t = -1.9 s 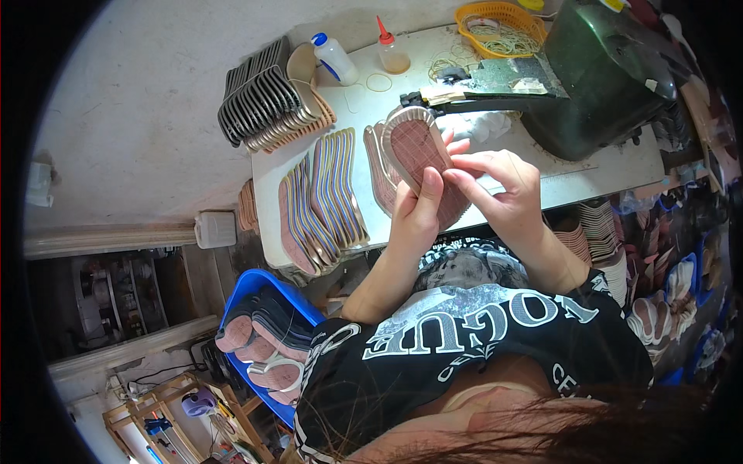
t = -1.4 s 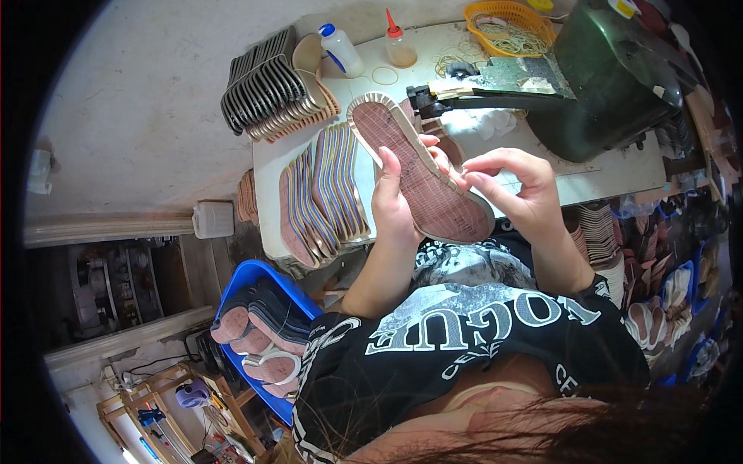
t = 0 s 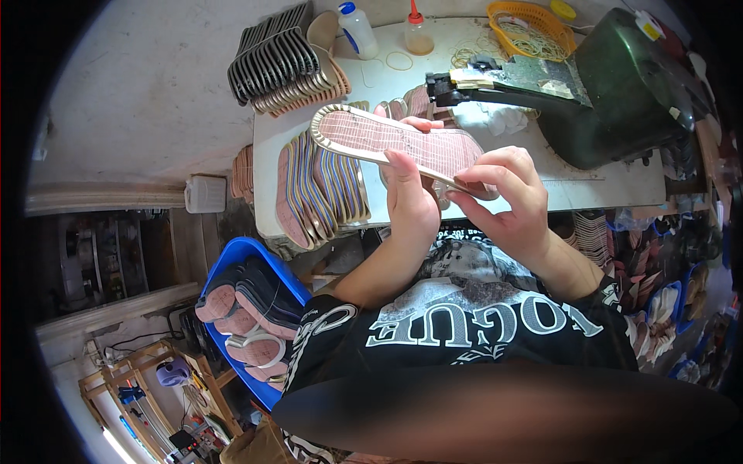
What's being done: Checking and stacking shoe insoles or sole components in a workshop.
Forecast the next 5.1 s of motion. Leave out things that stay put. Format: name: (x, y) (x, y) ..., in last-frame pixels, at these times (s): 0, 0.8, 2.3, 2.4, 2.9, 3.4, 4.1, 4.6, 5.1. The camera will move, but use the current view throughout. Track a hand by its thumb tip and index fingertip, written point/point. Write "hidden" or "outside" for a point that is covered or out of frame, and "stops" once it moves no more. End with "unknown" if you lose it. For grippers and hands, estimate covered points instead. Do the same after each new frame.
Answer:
pink insole with beige trim: (406, 146) (419, 112) (438, 109) (435, 112) (427, 121) (411, 118) (403, 121) (403, 119) (423, 119)
left hand: (381, 155)/(385, 109) (432, 142)/(426, 104) (461, 125)/(461, 113) (463, 127)/(461, 115) (457, 134)/(456, 121) (443, 128)/(443, 119) (440, 125)/(439, 117) (441, 121)/(439, 113) (405, 80)/(409, 69)
right hand: (460, 196)/(467, 179) (509, 131)/(506, 109) (477, 113)/(481, 108) (480, 112)/(481, 107) (473, 116)/(476, 116) (455, 131)/(460, 128) (450, 134)/(456, 129) (458, 133)/(462, 130) (461, 163)/(444, 167)

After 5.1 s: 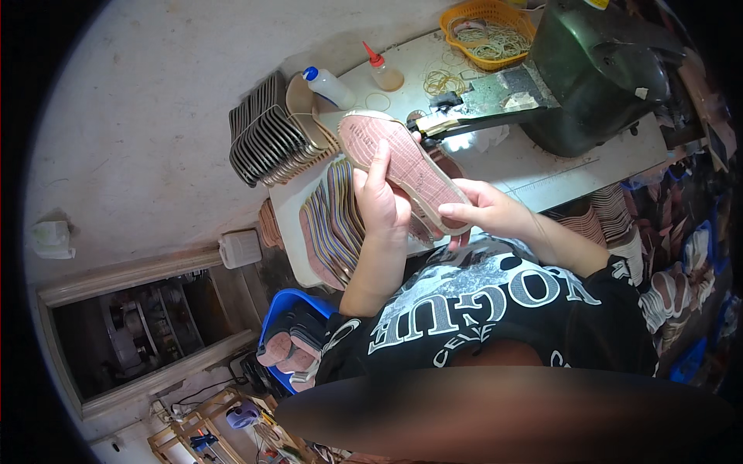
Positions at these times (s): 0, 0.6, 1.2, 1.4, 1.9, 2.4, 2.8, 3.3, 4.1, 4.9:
pink insole with beige trim: (406, 169) (432, 162) (431, 125) (419, 107) (376, 184) (396, 178) (389, 207) (392, 214) stops
left hand: (378, 146)/(381, 129) (407, 119)/(404, 116) (404, 90)/(385, 93) (386, 78)/(377, 78) (330, 177)/(365, 152) (370, 244)/(351, 221) (381, 227)/(374, 227) (376, 226)/(368, 231) (381, 209)/(374, 217) (353, 203)/(358, 194)
right hand: (444, 209)/(433, 211) (451, 213)/(443, 217) (451, 157)/(447, 168) (433, 144)/(433, 159) (418, 238)/(420, 238) (431, 148)/(415, 123) (377, 200)/(357, 174) (422, 231)/(414, 217) (413, 241)/(403, 214) (412, 213)/(395, 182)

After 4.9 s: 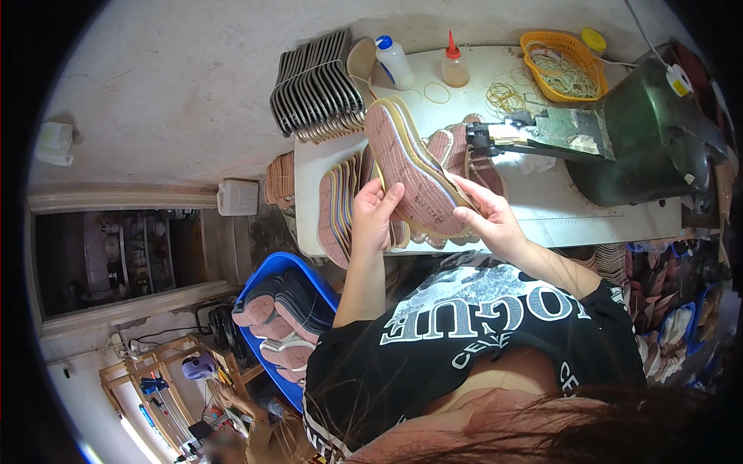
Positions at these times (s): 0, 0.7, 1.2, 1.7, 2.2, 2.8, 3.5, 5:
pink insole with beige trim: (425, 162) (430, 163) (451, 169) (471, 159) (480, 137) (488, 137) (477, 132) (495, 167)
pink insole with beige trim: (409, 174) (351, 186) (372, 194) stops
left hand: (396, 184)/(402, 177) (367, 184)/(366, 165) (435, 149)/(428, 129) (480, 170)/(469, 149) (475, 106)/(468, 96) (488, 99)/(474, 102) (488, 129)/(476, 110) (487, 128)/(464, 144)
right hand: (457, 214)/(448, 177) (498, 190)/(479, 171) (506, 185)/(496, 196) (480, 187)/(481, 194) (499, 185)/(488, 181) (495, 190)/(481, 188) (498, 145)/(476, 151) (511, 172)/(499, 178)

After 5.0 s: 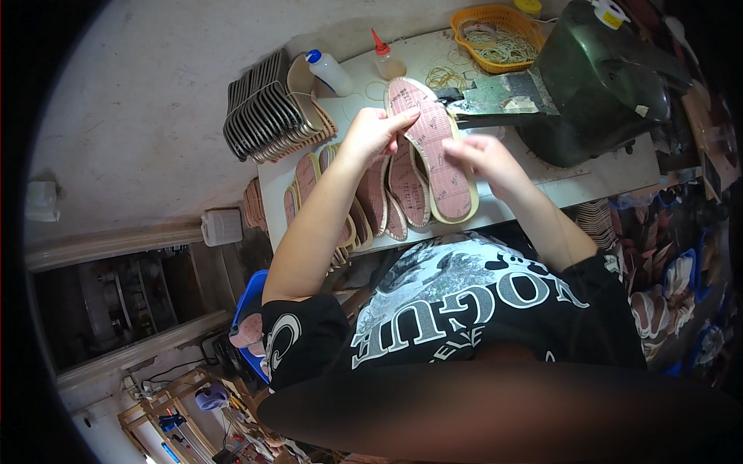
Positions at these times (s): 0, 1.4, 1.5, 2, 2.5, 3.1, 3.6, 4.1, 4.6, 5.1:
pink insole with beige trim: (433, 148) (415, 118) (414, 118) (379, 164) (450, 154) (399, 149) (403, 169) (418, 156) (417, 169) (415, 165)
left hand: (418, 114)/(400, 134) (411, 111)/(401, 104) (412, 112)/(402, 108) (411, 121)/(399, 132) (427, 113)/(407, 140) (375, 101)/(392, 111) (373, 140)/(417, 129) (421, 166)/(433, 139) (404, 162)/(432, 149) (399, 159)/(427, 144)
right hand: (447, 150)/(440, 159) (435, 116)/(419, 134) (435, 116)/(419, 133) (432, 111)/(420, 125) (482, 175)/(469, 181) (418, 186)/(424, 193) (420, 183)/(429, 166) (436, 180)/(447, 175) (437, 175)/(439, 163) (430, 168)/(442, 163)

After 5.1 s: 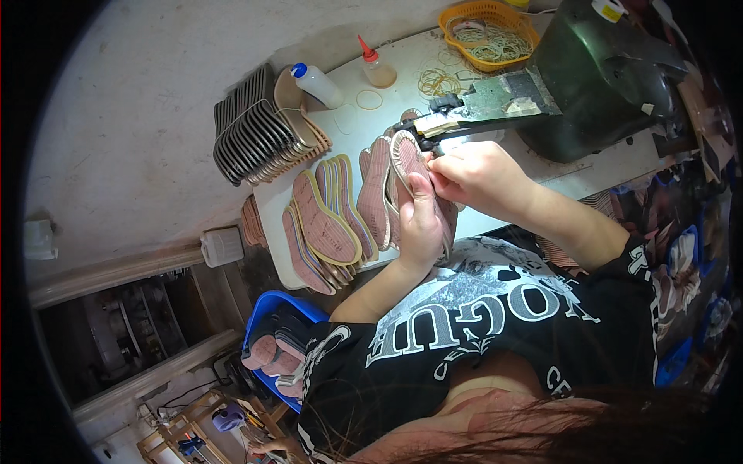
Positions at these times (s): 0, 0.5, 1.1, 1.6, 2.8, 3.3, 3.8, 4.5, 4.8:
pink insole with beige trim: (420, 180) (419, 176) (411, 190) (406, 197) (408, 189) (411, 188) (419, 184) (445, 155) (419, 137)
left hand: (404, 176)/(431, 156) (418, 176)/(439, 164) (407, 198)/(407, 163) (400, 191)/(400, 162) (401, 175)/(403, 153) (400, 172)/(408, 150) (377, 140)/(379, 129) (412, 93)/(397, 109) (379, 91)/(374, 107)
right hand: (436, 182)/(448, 176) (441, 167)/(441, 164) (434, 192)/(436, 181) (429, 189)/(432, 183) (444, 183)/(440, 175) (440, 191)/(442, 183) (451, 201)/(441, 185) (470, 169)/(455, 177) (437, 152)/(424, 162)

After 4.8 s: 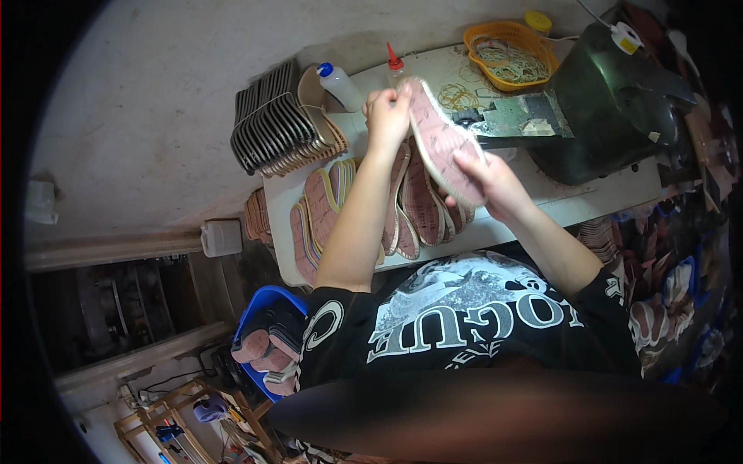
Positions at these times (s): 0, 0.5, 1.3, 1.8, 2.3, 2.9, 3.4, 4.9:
pink insole with beige trim: (441, 144) (408, 191) hidden hidden hidden (417, 204) stops
pink insole with beige trim: (322, 209) (334, 218) (437, 171) (445, 139) (460, 141) (448, 128) (442, 119) (463, 166)
left hand: (407, 95)/(400, 110) (355, 230)/(316, 216) (432, 159)/(435, 147) (451, 140)/(436, 124) (448, 111)/(437, 111) (434, 86)/(400, 82) (440, 134)/(431, 118) (450, 149)/(434, 162)
right hand: (459, 160)/(444, 168) (426, 217)/(458, 240) (449, 200)/(434, 203) (455, 174)/(453, 182) (481, 182)/(469, 181) (466, 180)/(449, 191) (460, 144)/(439, 156) (465, 150)/(456, 157)

